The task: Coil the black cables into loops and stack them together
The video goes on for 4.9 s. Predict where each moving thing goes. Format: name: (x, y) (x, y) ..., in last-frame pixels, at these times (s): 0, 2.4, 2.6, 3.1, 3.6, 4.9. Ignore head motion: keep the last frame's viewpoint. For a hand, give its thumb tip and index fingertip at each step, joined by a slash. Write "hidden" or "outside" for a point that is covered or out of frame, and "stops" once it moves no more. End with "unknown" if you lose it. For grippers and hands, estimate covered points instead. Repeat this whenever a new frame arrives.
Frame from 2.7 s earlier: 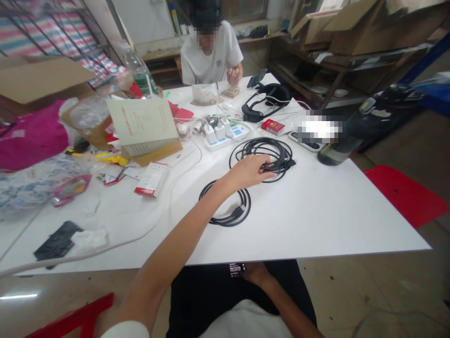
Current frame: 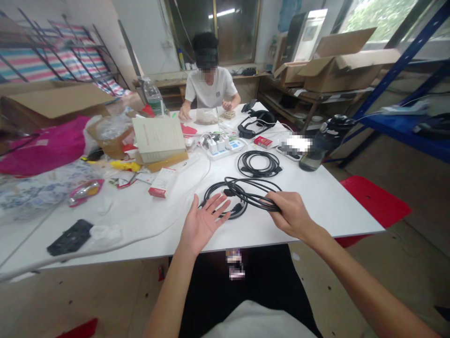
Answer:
black cable: (253, 192) (255, 183) (249, 192) (237, 197) (239, 173) (239, 164)
left hand: (203, 195)/(218, 194) (221, 212)/(224, 201) (222, 213)/(224, 202) (219, 209)/(221, 202) (216, 208)/(217, 200) (229, 169)/(223, 158)

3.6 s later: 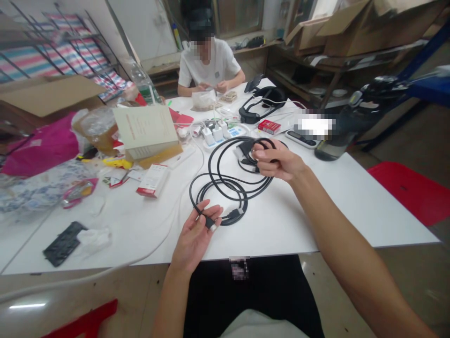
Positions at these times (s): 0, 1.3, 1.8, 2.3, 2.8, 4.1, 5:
black cable: (232, 171) (233, 159) (220, 160) (226, 160) (221, 162) (220, 188) (220, 196)
left hand: (205, 215)/(207, 203) (222, 165)/(215, 151) (207, 156)/(210, 153) (201, 156)/(210, 154) (197, 152)/(214, 156) (214, 179)/(214, 169) (219, 181)/(220, 172)
right hand: (257, 156)/(263, 153) (245, 138)/(254, 159) (236, 142)/(239, 162) (247, 133)/(254, 154) (213, 182)/(233, 182) (210, 228)/(221, 208) (220, 176)/(227, 181)

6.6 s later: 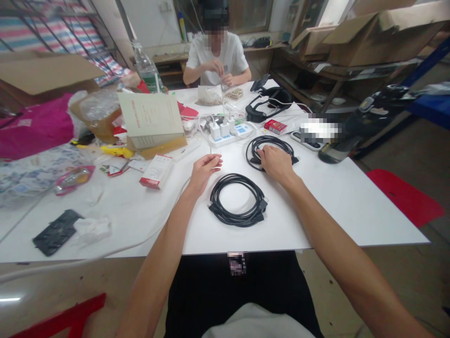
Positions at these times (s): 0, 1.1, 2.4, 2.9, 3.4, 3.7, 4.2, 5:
black cable: (270, 151) (237, 91) (248, 91) (241, 113) (231, 131) (238, 127) (224, 154) (216, 159)
left hand: (221, 158)/(221, 157) (215, 152)/(224, 154) (220, 175)/(230, 165) (217, 158)/(225, 162) (212, 158)/(220, 156) (212, 156)/(218, 155) (208, 151)/(215, 153) (193, 146)/(205, 147)
right hand: (259, 151)/(264, 154) (258, 26)/(250, 60) unknown

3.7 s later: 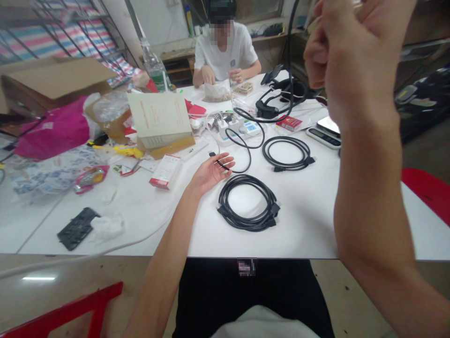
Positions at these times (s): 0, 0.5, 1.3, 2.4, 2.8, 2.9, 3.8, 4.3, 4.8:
black cable: (250, 127) (233, 155) (226, 159) (243, 184) (246, 182) (246, 182) (250, 198) (252, 203) (252, 203)
left hand: (220, 156)/(227, 155) (216, 150)/(224, 153) (201, 146)/(214, 147) (236, 182)/(244, 162) (236, 184)/(248, 162) (236, 184)/(248, 161) (248, 181)/(254, 175) (235, 158)/(242, 163) (226, 151)/(231, 157)
right hand: outside/(338, 7) (222, 156)/(225, 154) (243, 174)/(237, 170) (239, 192)/(252, 178) (248, 175)/(254, 159) (249, 172)/(255, 159) (261, 160)/(268, 152) (268, 154)/(272, 157) (259, 162)/(271, 160)

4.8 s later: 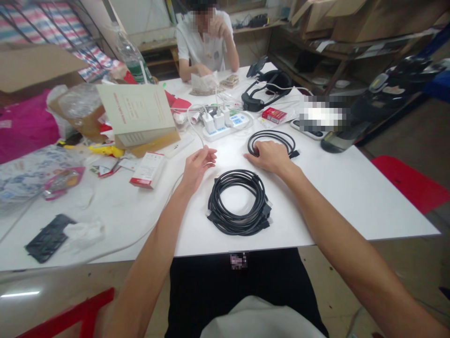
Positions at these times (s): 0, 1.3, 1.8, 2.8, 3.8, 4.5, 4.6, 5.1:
black cable: (272, 144) (258, 144) (256, 145) (260, 142) (264, 141) (254, 134) (244, 137) (234, 150)
left hand: (209, 146)/(215, 152) (211, 148)/(216, 153) (211, 148)/(216, 153) (212, 149)/(216, 154) (213, 150)/(216, 154) (213, 150)/(218, 153) (215, 152)/(220, 152) (219, 154)/(222, 157)
right hand: (246, 155)/(257, 154) (241, 157)/(251, 155) (248, 169)/(251, 159) (244, 153)/(254, 157) (246, 155)/(252, 147) (237, 148)/(244, 144) (231, 155)/(237, 149) (225, 165)/(226, 161)

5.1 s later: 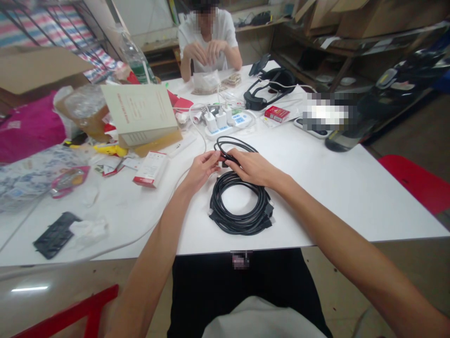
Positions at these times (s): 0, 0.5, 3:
black cable: (236, 148) (233, 148) (245, 128)
left hand: (220, 153)/(224, 156) (225, 161)/(227, 158) (207, 151)/(208, 148)

